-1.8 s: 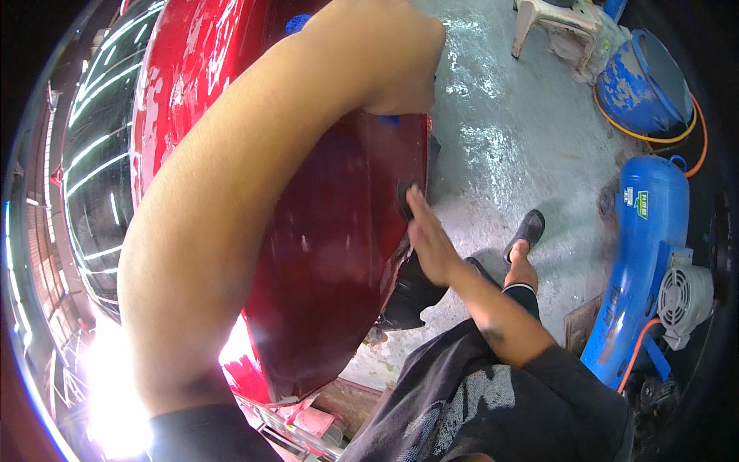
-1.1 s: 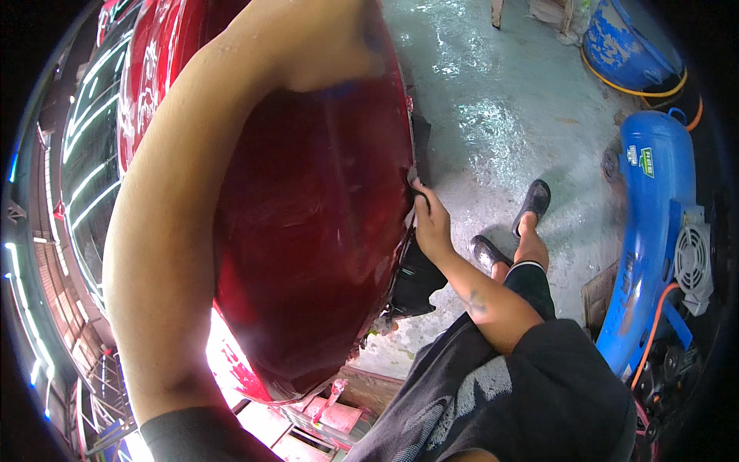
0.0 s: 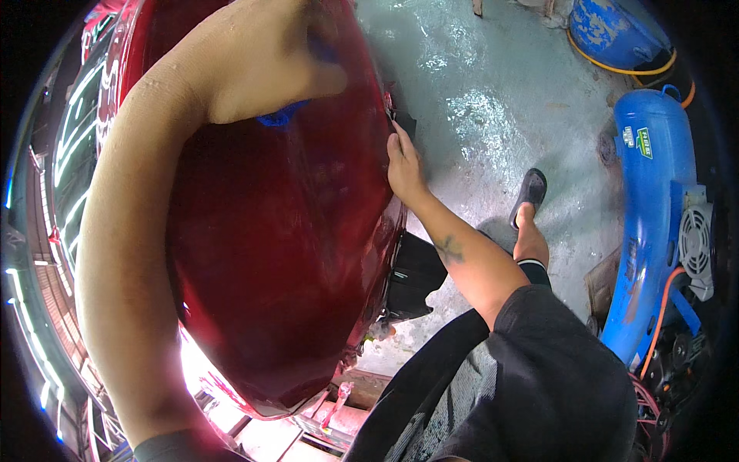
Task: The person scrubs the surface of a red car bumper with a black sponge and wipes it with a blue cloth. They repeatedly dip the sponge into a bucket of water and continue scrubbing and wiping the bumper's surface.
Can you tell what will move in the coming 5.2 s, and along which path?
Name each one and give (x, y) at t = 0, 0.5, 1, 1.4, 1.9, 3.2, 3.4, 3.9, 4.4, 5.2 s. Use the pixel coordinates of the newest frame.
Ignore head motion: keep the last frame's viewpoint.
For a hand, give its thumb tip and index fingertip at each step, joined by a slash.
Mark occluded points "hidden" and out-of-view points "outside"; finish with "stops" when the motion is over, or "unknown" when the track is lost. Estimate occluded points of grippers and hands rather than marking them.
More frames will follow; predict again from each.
blue cloth: (289, 106) (309, 71) (305, 73) (326, 54) (187, 32) (243, 13) (256, 0) (255, 5) (244, 27) (266, 11)
black sanding sponge: (394, 125) (398, 135) (395, 171) (368, 80) hidden (350, 190) (332, 85) (334, 139) (337, 200) (339, 173)
left hand: (330, 77)/(307, 54) (307, 72)/(293, 37) (318, 72)/(297, 45) (327, 60)/(307, 36) (305, 34)/(295, 19) (284, 12)/outside (298, 6)/outside (295, 10)/outside (308, 29)/(283, 20) (295, 10)/outside
right hand: (399, 142)/(398, 129) (389, 156)/(391, 135) (394, 176)/(397, 150) (371, 97)/(375, 73) (371, 97)/(372, 74) (354, 210)/(341, 172) (336, 129)/(332, 97) (336, 158)/(327, 121) (341, 214)/(332, 176) (334, 186)/(329, 147)

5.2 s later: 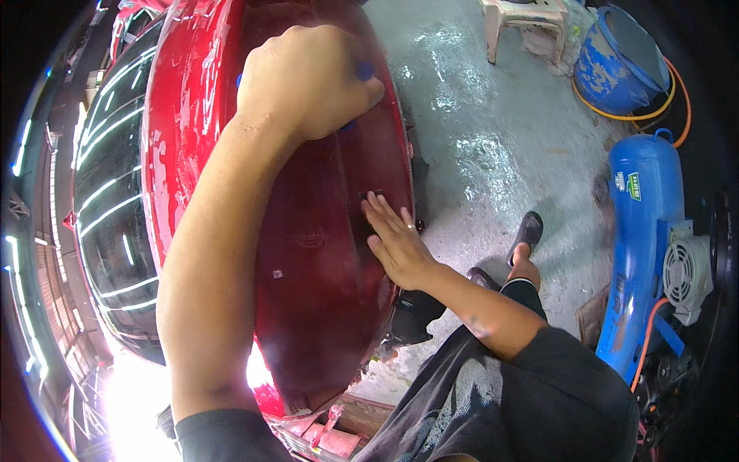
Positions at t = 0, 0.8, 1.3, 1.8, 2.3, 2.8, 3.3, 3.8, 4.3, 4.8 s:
blue cloth: (346, 79) (355, 62) (355, 65) (357, 62) (326, 70) (327, 61) (324, 57) (365, 1) outside outside
black sanding sponge: (372, 211) (382, 201) (388, 195) (389, 176) (401, 174) (411, 172) (475, 128) (609, 24) hidden outside
left hand: (372, 88)/(350, 62) (369, 60)/(339, 53) (366, 66)/(336, 57) (367, 65)/(339, 53) (365, 76)/(350, 60) (371, 62)/(347, 54) (381, 59)/(356, 51) outside outside outside
right hand: (368, 222)/(365, 188) (373, 185)/(372, 151) (377, 194)/(383, 160) (376, 182)/(387, 146) (389, 134)/(394, 110) (402, 183)/(404, 155) (463, 128)/(465, 116) (602, 8)/(601, 8) unknown

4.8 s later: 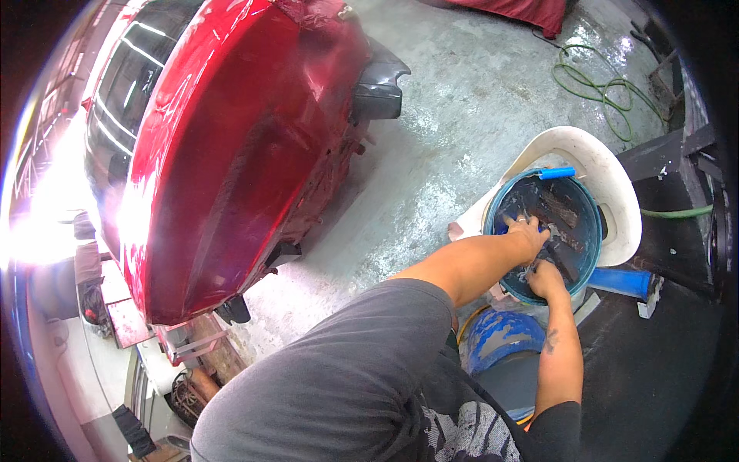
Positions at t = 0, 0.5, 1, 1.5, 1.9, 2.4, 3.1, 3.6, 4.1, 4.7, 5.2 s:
blue cloth: (529, 231) (530, 233) (532, 235) (301, 216) (225, 285) (211, 283) (241, 247) (225, 275) (243, 237) (232, 269) (218, 278)
black sanding sponge: (533, 266) (541, 268) (549, 271) (512, 345) (384, 302) (368, 279) (359, 255) (347, 249) (349, 241) (365, 212) (272, 226)
left hand: (529, 263)/(545, 236) (524, 244)/(525, 235) (526, 251)/(536, 228) (308, 242)/(292, 191) (211, 277)/(219, 275) (227, 280)/(208, 276) (255, 248)/(259, 244) (239, 272)/(238, 269) (259, 233)/(264, 228) (239, 270)/(245, 267) (223, 280)/(226, 277)
right hand: (534, 271)/(535, 266) (530, 265)/(536, 256) (551, 279)/(556, 269) (502, 356)/(524, 328) (379, 297)/(385, 288) (363, 282)/(367, 274) (357, 250)/(358, 249) (348, 254)/(347, 245) (348, 242)/(352, 237) (359, 208)/(360, 206) (277, 222)/(261, 226)

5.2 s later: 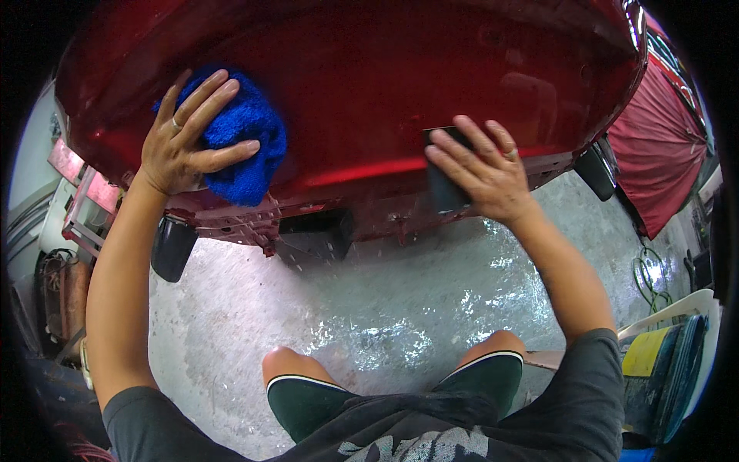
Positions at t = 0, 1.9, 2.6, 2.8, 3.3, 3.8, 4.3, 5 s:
blue cloth: (231, 134) (207, 108) (211, 107) (213, 108) (215, 112) (213, 116) (210, 109) (254, 98)
black sanding sponge: (450, 169) (450, 96) (362, 74) (388, 111) (334, 80) (375, 71) (486, 67) (514, 84)
left hand: (230, 158)/(257, 145) (211, 125)/(231, 105) (216, 130)/(234, 109) (218, 129)/(236, 109) (217, 131)/(232, 112) (214, 132)/(229, 113) (209, 129)/(224, 111) (258, 115)/(286, 87)
right hand: (462, 173)/(435, 146) (464, 96)/(426, 53) (390, 90)/(348, 42) (408, 112)/(365, 69) (377, 72)/(322, 40) (401, 67)/(335, 32) (499, 71)/(456, 24) (534, 93)/(514, 40)

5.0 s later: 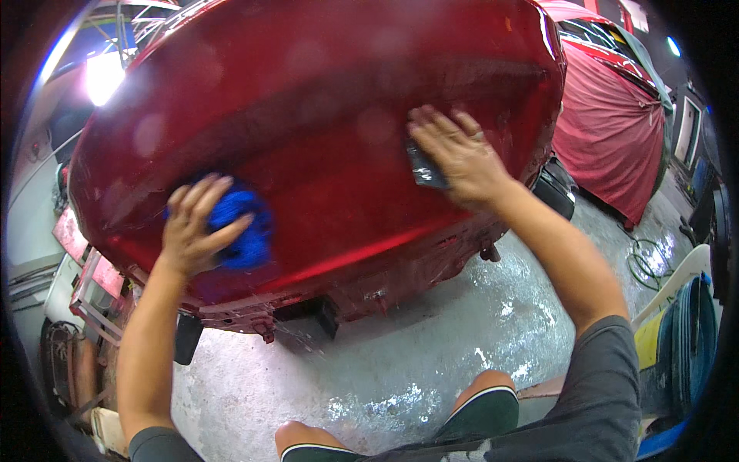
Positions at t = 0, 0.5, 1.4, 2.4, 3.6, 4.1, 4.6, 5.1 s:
blue cloth: (229, 222) (306, 186) (282, 196) (286, 194) (233, 247) (229, 264) stops
black sanding sponge: (430, 159) (386, 160) (502, 130) (430, 185) (371, 223) (430, 227) (376, 212) (405, 248)
left hand: (235, 232)/(248, 214) (300, 203)/(329, 191) (287, 220)/(307, 203) (288, 220)/(310, 200) (238, 256)/(249, 248) (237, 270)/(242, 262) (240, 271)/(244, 261) (244, 272)/(241, 260)
right hand: (452, 159)/(419, 119) (410, 161)/(374, 128) (503, 144)/(486, 101) (440, 188)/(417, 150) (391, 226)/(347, 210) (434, 230)/(394, 212) (395, 238)/(357, 199) (409, 266)/(372, 233)

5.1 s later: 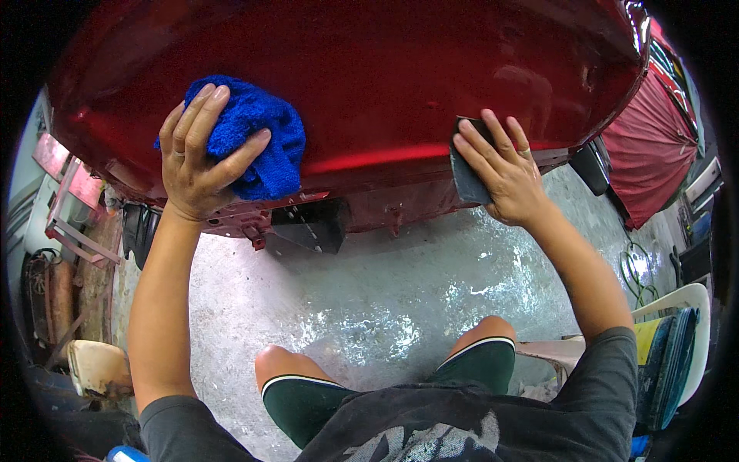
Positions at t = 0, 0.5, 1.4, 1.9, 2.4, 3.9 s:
blue cloth: (245, 139) (242, 138) (486, 103) (363, 175) (298, 240) (160, 123)
black sanding sponge: (473, 162) (402, 147) (406, 303) (435, 277) (451, 162) (399, 144)
left hand: (257, 153)/(263, 131) (258, 157)/(264, 135) (508, 133)/(521, 122) (372, 200)/(394, 200) (313, 253)/(292, 234) (177, 143)/(184, 106)
right hand: (468, 184)/(442, 132) (416, 177)/(397, 119) (410, 302)/(422, 291) (434, 283)/(440, 274) (490, 177)/(459, 141) (431, 181)/(378, 163)

